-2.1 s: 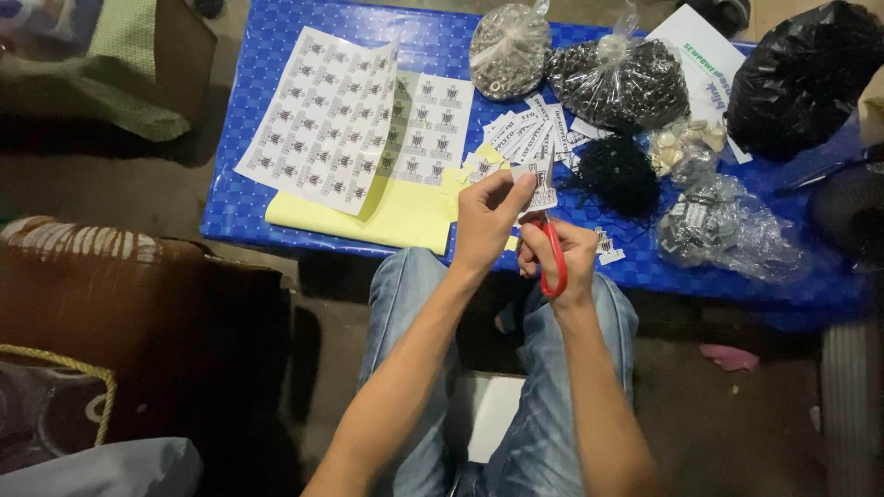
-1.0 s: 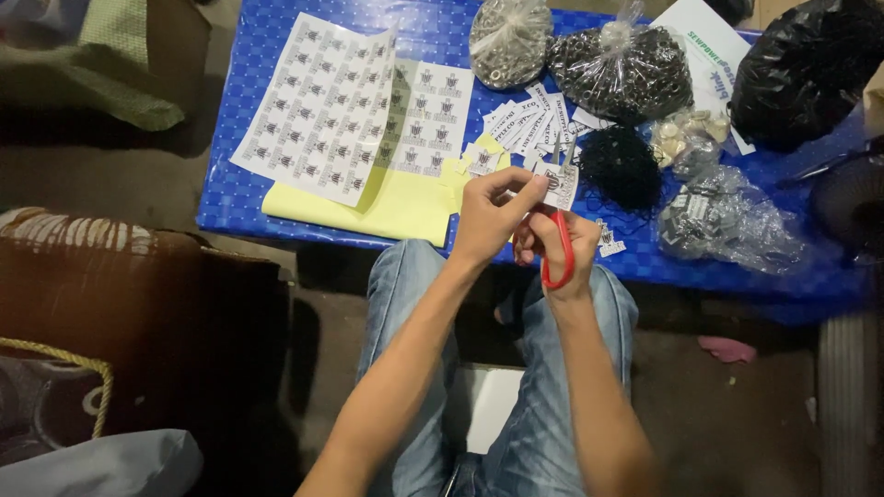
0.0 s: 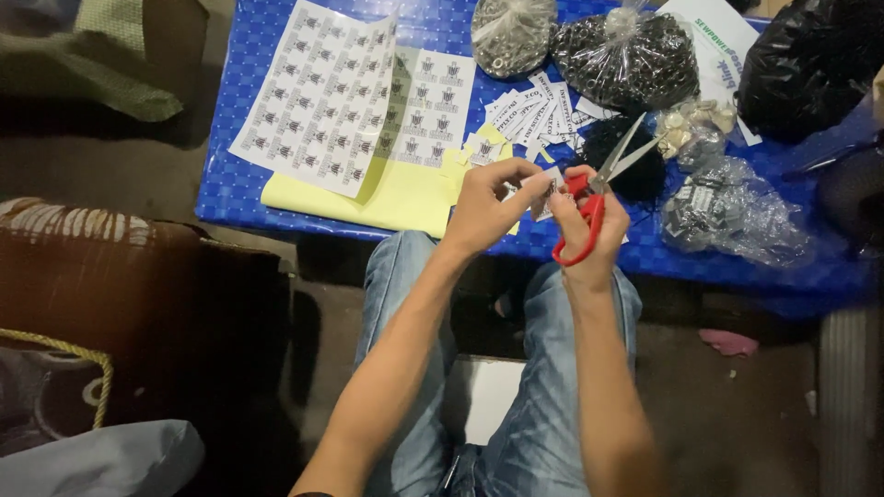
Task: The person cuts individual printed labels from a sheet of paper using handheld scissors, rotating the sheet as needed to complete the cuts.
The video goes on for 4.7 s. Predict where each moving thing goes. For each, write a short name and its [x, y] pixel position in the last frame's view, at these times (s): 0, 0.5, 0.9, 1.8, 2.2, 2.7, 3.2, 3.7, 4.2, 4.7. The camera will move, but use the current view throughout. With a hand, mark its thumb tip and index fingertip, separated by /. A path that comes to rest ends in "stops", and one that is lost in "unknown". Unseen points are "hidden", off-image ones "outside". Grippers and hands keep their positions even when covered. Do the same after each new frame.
red-handled scissors: [598, 186] [546, 212] [546, 215] [545, 215] [545, 213] [545, 213] [546, 212] [548, 212] [551, 210] [556, 211]
left hand: [547, 177]/[549, 190] [530, 171]/[535, 174] [535, 177]/[534, 180] [533, 177]/[534, 179] [535, 174]/[536, 176] [534, 176]/[535, 177] [537, 173]/[541, 175] [538, 174]/[543, 177] [537, 176]/[542, 181] [538, 182]/[543, 188]
right hand: [554, 194]/[567, 174] [514, 232]/[520, 226] [516, 232]/[522, 242] [519, 233]/[527, 255] [520, 229]/[527, 253] [521, 225]/[528, 251] [522, 221]/[527, 249] [519, 218]/[523, 242] [528, 219]/[534, 242] [534, 226]/[544, 249]

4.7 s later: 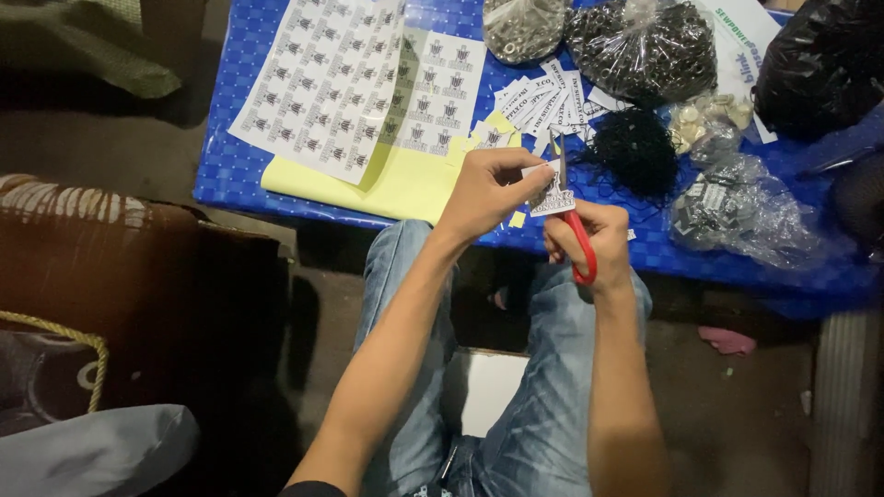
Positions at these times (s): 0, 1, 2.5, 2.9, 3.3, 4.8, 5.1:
red-handled scissors: [566, 203] [634, 174] [558, 193] stops
small printed label piece: [550, 189] [573, 165] [548, 150] stops
left hand: [549, 172]/[554, 179] [575, 173]/[564, 181] [547, 151]/[549, 170] stops
right hand: [543, 218]/[552, 242] [590, 169]/[611, 162] [531, 209]/[534, 207] [531, 210]/[538, 219] [525, 205]/[541, 223] [529, 199]/[544, 232] [532, 197]/[545, 232]

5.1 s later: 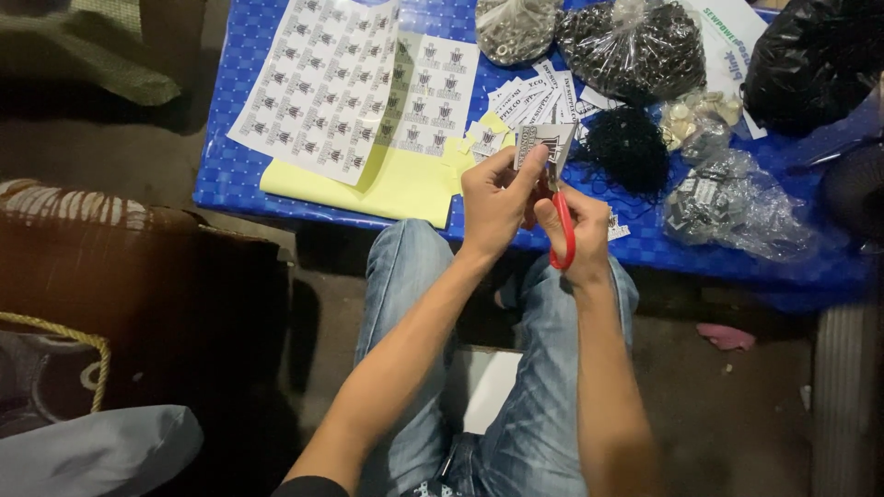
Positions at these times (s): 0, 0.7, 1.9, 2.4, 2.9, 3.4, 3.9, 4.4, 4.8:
small printed label piece: [543, 148] [541, 147] [538, 147] [537, 148] [540, 155] [543, 167] [553, 177] stops
left hand: [541, 151]/[543, 176] [542, 149]/[542, 176] [539, 149]/[542, 175] [537, 149]/[540, 174] [550, 165]/[542, 131] [539, 154]/[541, 135] [541, 153]/[543, 157] stops
right hand: [525, 198]/[540, 232] [522, 196]/[539, 232] [522, 202]/[528, 232] [522, 201]/[529, 228] stops

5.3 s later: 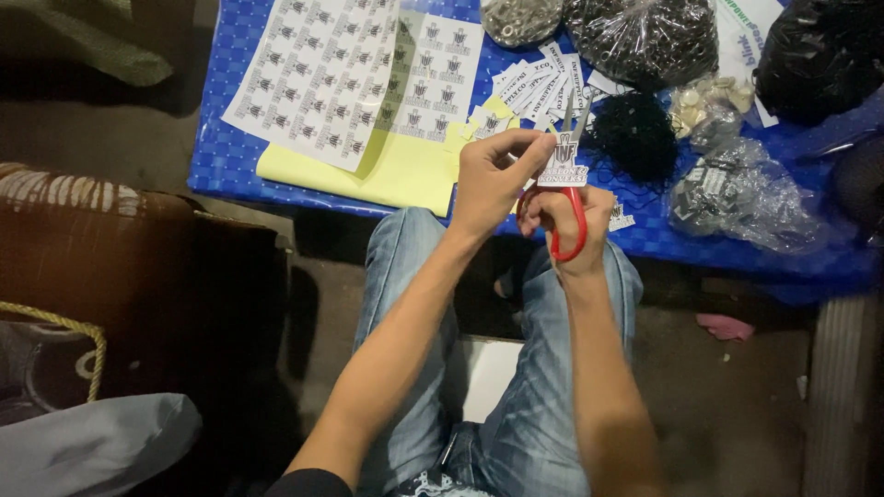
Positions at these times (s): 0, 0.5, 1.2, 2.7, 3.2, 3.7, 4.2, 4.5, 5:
red-handled scissors: [566, 181] [569, 183] [591, 166] [566, 180] [568, 180] [567, 179] [569, 180] [608, 162] [626, 155]
small printed label piece: [562, 160] [557, 167] [543, 193] [547, 157] [548, 160] [547, 160] [545, 156] [558, 175] [567, 142]
left hand: [549, 139]/[554, 147] [546, 143]/[550, 148] [552, 173]/[550, 168] [541, 146]/[552, 146] [541, 147]/[554, 148] [542, 149]/[553, 147] [537, 142]/[549, 150] [561, 169]/[566, 158] [563, 152]/[562, 162]
right hand: [536, 195]/[533, 215] [546, 204]/[550, 226] [549, 192]/[561, 167] [534, 201]/[540, 213] [536, 198]/[539, 219] [538, 197]/[539, 219] [544, 195]/[545, 213] [562, 174]/[575, 157] [575, 161]/[592, 147]

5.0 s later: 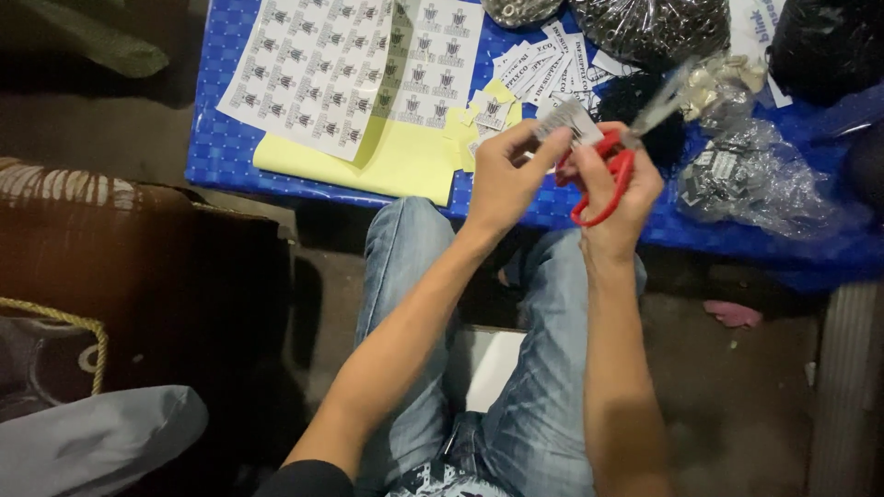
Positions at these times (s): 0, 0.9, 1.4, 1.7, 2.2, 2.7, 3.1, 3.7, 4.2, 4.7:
red-handled scissors: [631, 138] [571, 165] [570, 166] [569, 167] [570, 164] [570, 166] [569, 179] [581, 169] [644, 150] [557, 169]
small printed label piece: [569, 124] [553, 120] [554, 120] [552, 120] [554, 118] [551, 119] [546, 123] [533, 92] [569, 124] [549, 109]
left hand: [565, 135]/[564, 146] [560, 128]/[552, 163] [558, 127]/[554, 164] [558, 128]/[554, 162] [560, 128]/[559, 162] [557, 129]/[547, 162] [546, 133]/[532, 162] [529, 117]/[530, 114] [558, 140]/[561, 144] [541, 126]/[548, 133]
right hand: [578, 144]/[596, 129] [534, 178]/[537, 189] [524, 176]/[544, 205] [522, 177]/[542, 205] [532, 169]/[538, 203] [546, 175]/[545, 198] [546, 190]/[546, 209] [545, 185]/[565, 131] [579, 154]/[610, 131] [520, 197]/[530, 182]

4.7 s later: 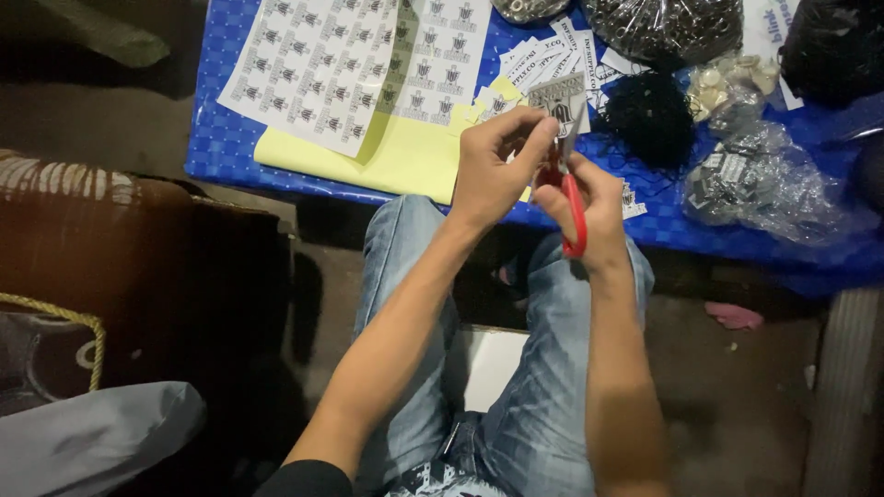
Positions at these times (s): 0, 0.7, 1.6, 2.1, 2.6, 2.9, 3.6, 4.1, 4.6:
small printed label piece: [558, 105] [563, 110] [563, 110] [565, 111] [566, 109] [565, 108] [555, 115] [560, 123] [545, 122]
left hand: [549, 122]/[555, 130] [554, 127]/[562, 136] [559, 128]/[568, 138] [557, 129]/[564, 144] [555, 129]/[564, 143] [552, 129]/[562, 141] [565, 136]/[558, 157] [562, 132]/[564, 131] [555, 126]/[547, 77]
right hand: [526, 195]/[536, 179] [536, 186]/[542, 212] [555, 176]/[548, 210] [551, 179]/[554, 220] [550, 178]/[562, 220] [549, 178]/[562, 217] [558, 174]/[555, 218] [562, 178]/[541, 179] [543, 189]/[538, 197]

